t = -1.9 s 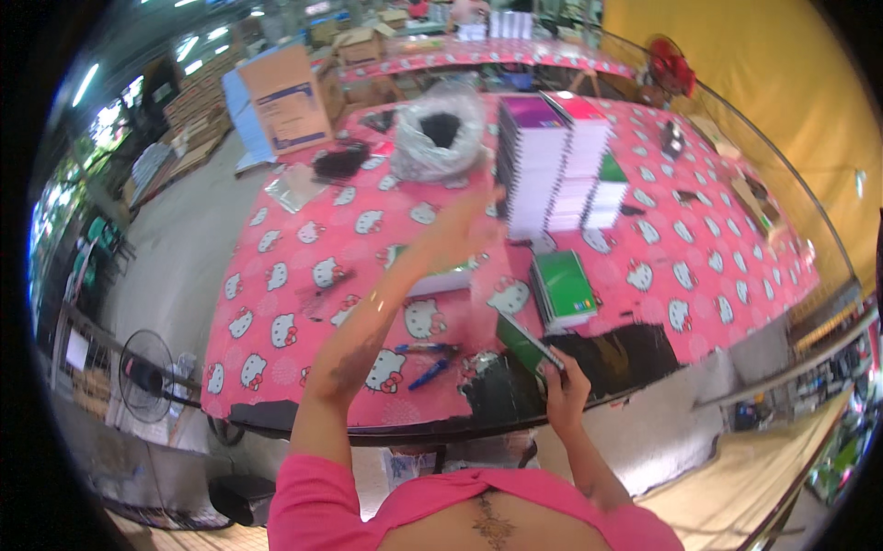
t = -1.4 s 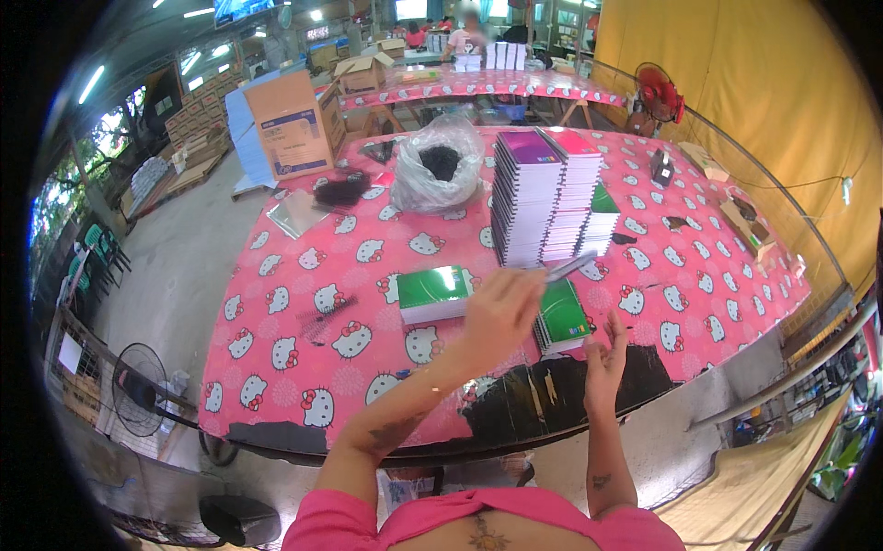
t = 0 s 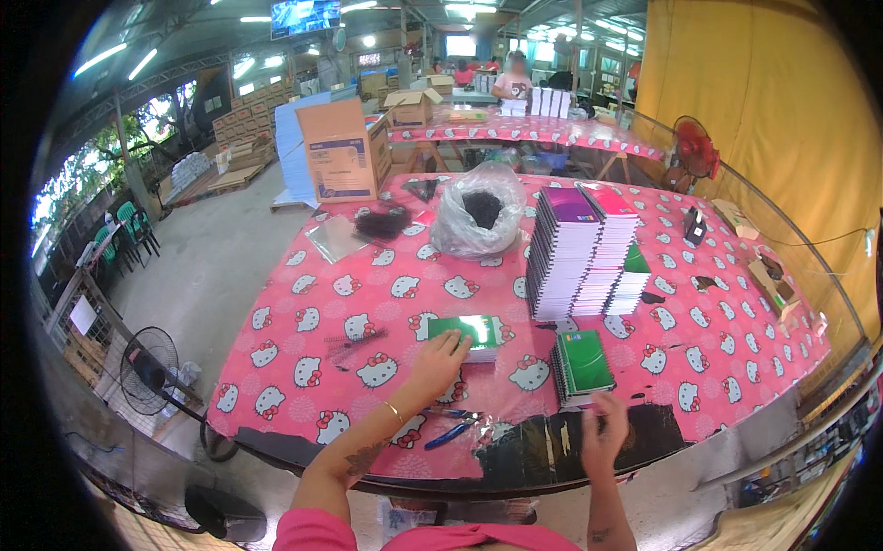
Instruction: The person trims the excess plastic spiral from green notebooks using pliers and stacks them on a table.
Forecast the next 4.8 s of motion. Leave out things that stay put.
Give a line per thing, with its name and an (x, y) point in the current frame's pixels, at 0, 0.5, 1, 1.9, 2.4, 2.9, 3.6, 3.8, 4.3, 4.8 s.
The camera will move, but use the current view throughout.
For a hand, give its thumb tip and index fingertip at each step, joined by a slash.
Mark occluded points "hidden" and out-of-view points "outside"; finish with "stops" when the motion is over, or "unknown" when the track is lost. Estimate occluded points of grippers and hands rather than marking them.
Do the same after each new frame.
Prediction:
green spiral notebook: (464, 332) (524, 419) (533, 429) (531, 434) (531, 443) (534, 442) (533, 438) (527, 432) (533, 433) (527, 421)
left hand: (461, 356)/(466, 336) (507, 421)/(519, 401) (516, 430)/(524, 412) (374, 339)/(371, 330) (367, 344)/(361, 338) (367, 345)/(362, 337) (369, 308)/(365, 303) (354, 271)/(353, 263) (358, 286)/(352, 282) (348, 330)/(346, 324)
right hand: (592, 412)/(602, 397) (545, 418)/(559, 399) (537, 435)/(543, 422) (530, 445)/(530, 429) (527, 453)/(525, 438) (529, 452)/(528, 437) (534, 451)/(534, 437) (535, 447)/(537, 433) (538, 450)/(539, 437) (534, 433)/(534, 420)

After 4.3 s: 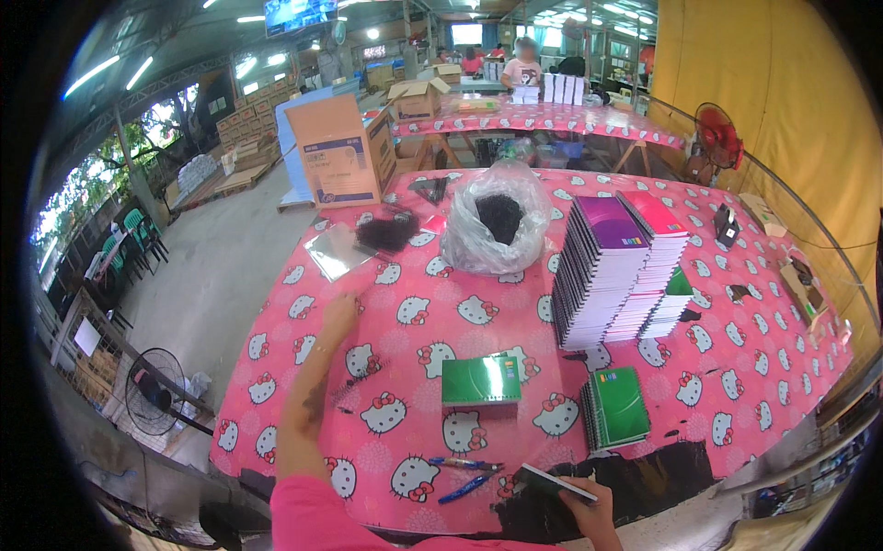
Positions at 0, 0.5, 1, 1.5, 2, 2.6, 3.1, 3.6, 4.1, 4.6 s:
green spiral notebook: (556, 486) (551, 468) (554, 464) (547, 471) (542, 487) (540, 493) (541, 491) (547, 488) stops
black plastic spiral coil: hidden hidden (492, 465) (498, 453) (498, 469) (516, 477) (520, 473) (519, 457) (542, 462) (545, 467)
left hand: (357, 307)/(351, 301) (346, 364)/(344, 357) (496, 462)/(507, 446) (503, 458)/(504, 446) (507, 480)/(509, 465) (520, 488)/(514, 456) (515, 483)/(518, 456) (522, 508)/(515, 462) (538, 520)/(532, 470) (553, 526)/(553, 476)
right hand: (560, 496)/(561, 481) (557, 480)/(557, 465) (566, 475)/(566, 458) (561, 476)/(561, 460) (554, 493)/(553, 476) (543, 500)/(546, 482) (547, 501)/(549, 484) (550, 496)/(554, 477) stops

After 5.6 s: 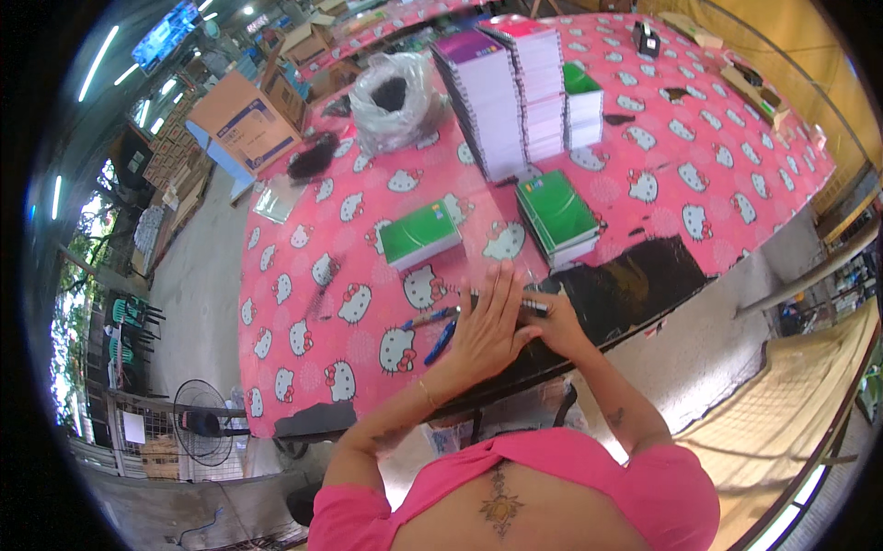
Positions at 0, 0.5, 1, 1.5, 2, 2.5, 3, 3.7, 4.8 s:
green spiral notebook: (508, 309) (505, 305) (536, 310) (530, 307) (526, 309) (525, 299) (522, 301) (522, 303) (540, 303)
blue-handled pliers: (437, 329) (437, 329) (437, 329) (437, 329) (437, 329) (453, 329) (469, 329) (465, 325) (430, 332)
black plastic spiral coil: (513, 300) (515, 299) (538, 302) (532, 294) (528, 296) hidden hidden hidden hidden
left hand: (539, 337)/(517, 282) (528, 314)/(520, 275) (525, 312)/(528, 297) (529, 317)/(534, 298) (521, 308)/(525, 290) (457, 341)/(447, 312) (464, 304)/(477, 318) (463, 303)/(476, 317) (482, 225)/(479, 185)
right hand: (521, 314)/(514, 293) (517, 317)/(512, 295) (552, 310)/(550, 299) (549, 299)/(550, 293) (544, 303)/(543, 291) (540, 345)/(524, 325) (539, 344)/(522, 326) (538, 344)/(522, 327) (552, 320)/(551, 300)

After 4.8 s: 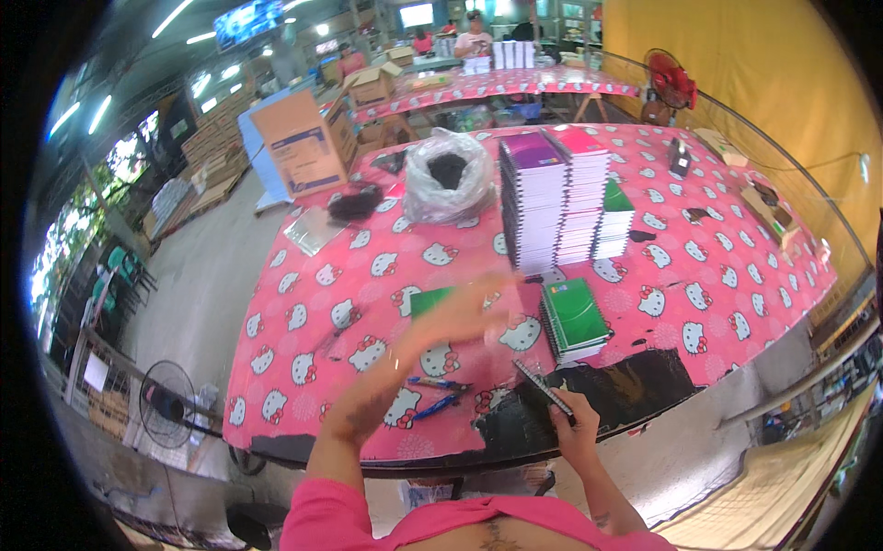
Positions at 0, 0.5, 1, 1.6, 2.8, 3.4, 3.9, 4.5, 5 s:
green spiral notebook: (544, 394) (561, 360) (571, 311) stops
green spiral notebook: (432, 303) (432, 303) (432, 303) (432, 303) (446, 301) (486, 367) (522, 402) stops
left hand: (509, 316)/(515, 280) (504, 345)/(512, 324) (502, 352)/(510, 336) (487, 353)/(492, 336) (435, 323)/(442, 308) (461, 370)/(466, 354) (507, 402)/(508, 381) (350, 321)/(343, 313) (382, 332)/(378, 319)
right hand: (551, 410)/(554, 392) (571, 392)/(573, 362) (545, 356)/(557, 323) (544, 301)/(556, 282) (593, 184)/(593, 148) (536, 328)/(533, 275) (531, 412)/(528, 394) stops

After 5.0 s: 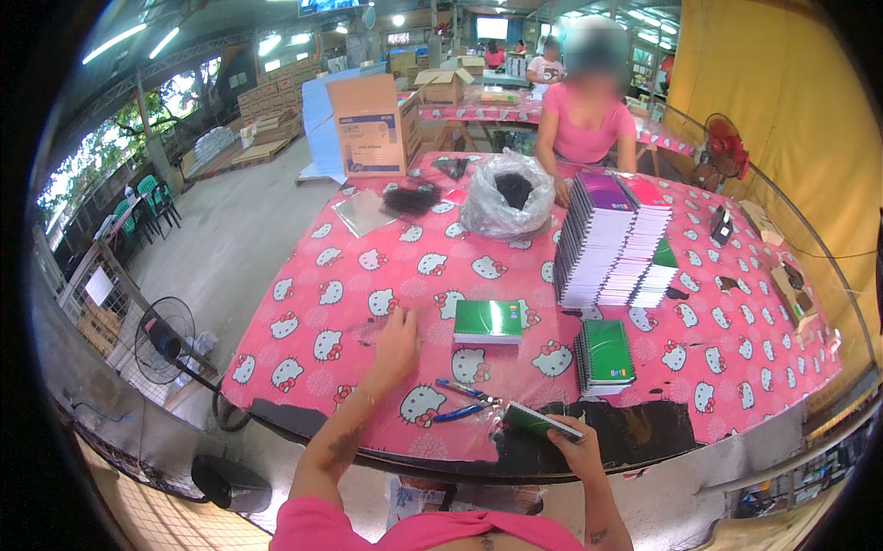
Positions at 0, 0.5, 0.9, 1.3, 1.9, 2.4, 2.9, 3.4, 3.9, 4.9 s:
black plastic spiral coil: hidden hidden (518, 412) (490, 397) (488, 400) (494, 400) (504, 404) (499, 391) (505, 388) (527, 412)
left hand: (417, 328)/(416, 315) (524, 425)/(538, 407) (514, 423)/(526, 406) (476, 397)/(480, 383) (490, 409)/(491, 398) (493, 409)/(497, 393) (514, 423)/(514, 394) (529, 446)/(524, 400) (538, 457)/(539, 409) (547, 463)/(549, 412)

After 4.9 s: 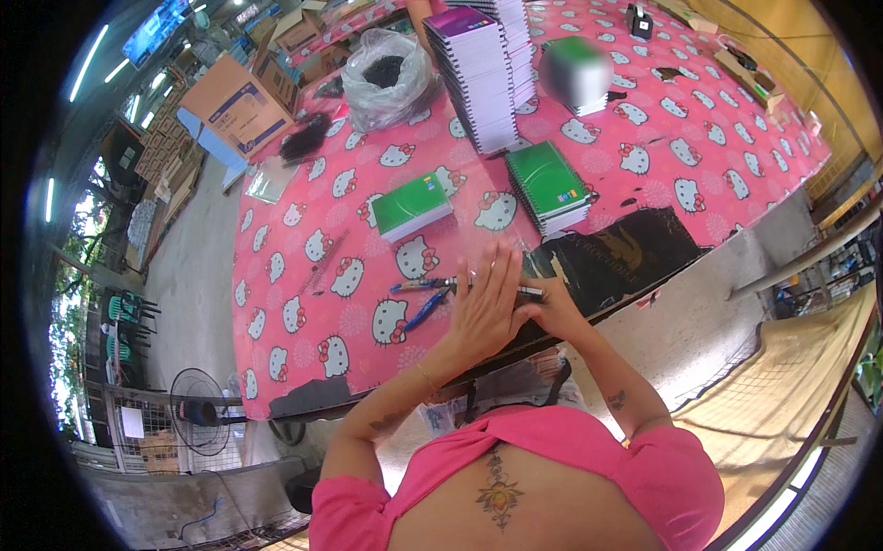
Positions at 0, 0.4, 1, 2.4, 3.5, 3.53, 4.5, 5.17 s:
green spiral notebook: (508, 293) (505, 298) (522, 296) (510, 273) (511, 275) (510, 274) (559, 213) (541, 164)
blue-handled pliers: (428, 295) (428, 295) (428, 295) (460, 305) (442, 294) (441, 296) (411, 307) (411, 307)
black plastic spiral coil: (490, 280) (502, 287) (526, 287) hidden hidden hidden hidden hidden
left hand: (538, 326)/(513, 270) (536, 322)/(522, 277) (524, 296)/(524, 281) (450, 280)/(462, 295) (445, 297)/(440, 282) (443, 298)/(438, 282) (387, 179)/(382, 161) (478, 181)/(476, 150)
right hand: (516, 304)/(507, 283) (515, 304)/(507, 284) (548, 287)/(542, 282) (531, 317)/(520, 304) (531, 317)/(521, 304) (531, 317)/(521, 304) (598, 246)/(597, 227) (592, 163)/(583, 144)

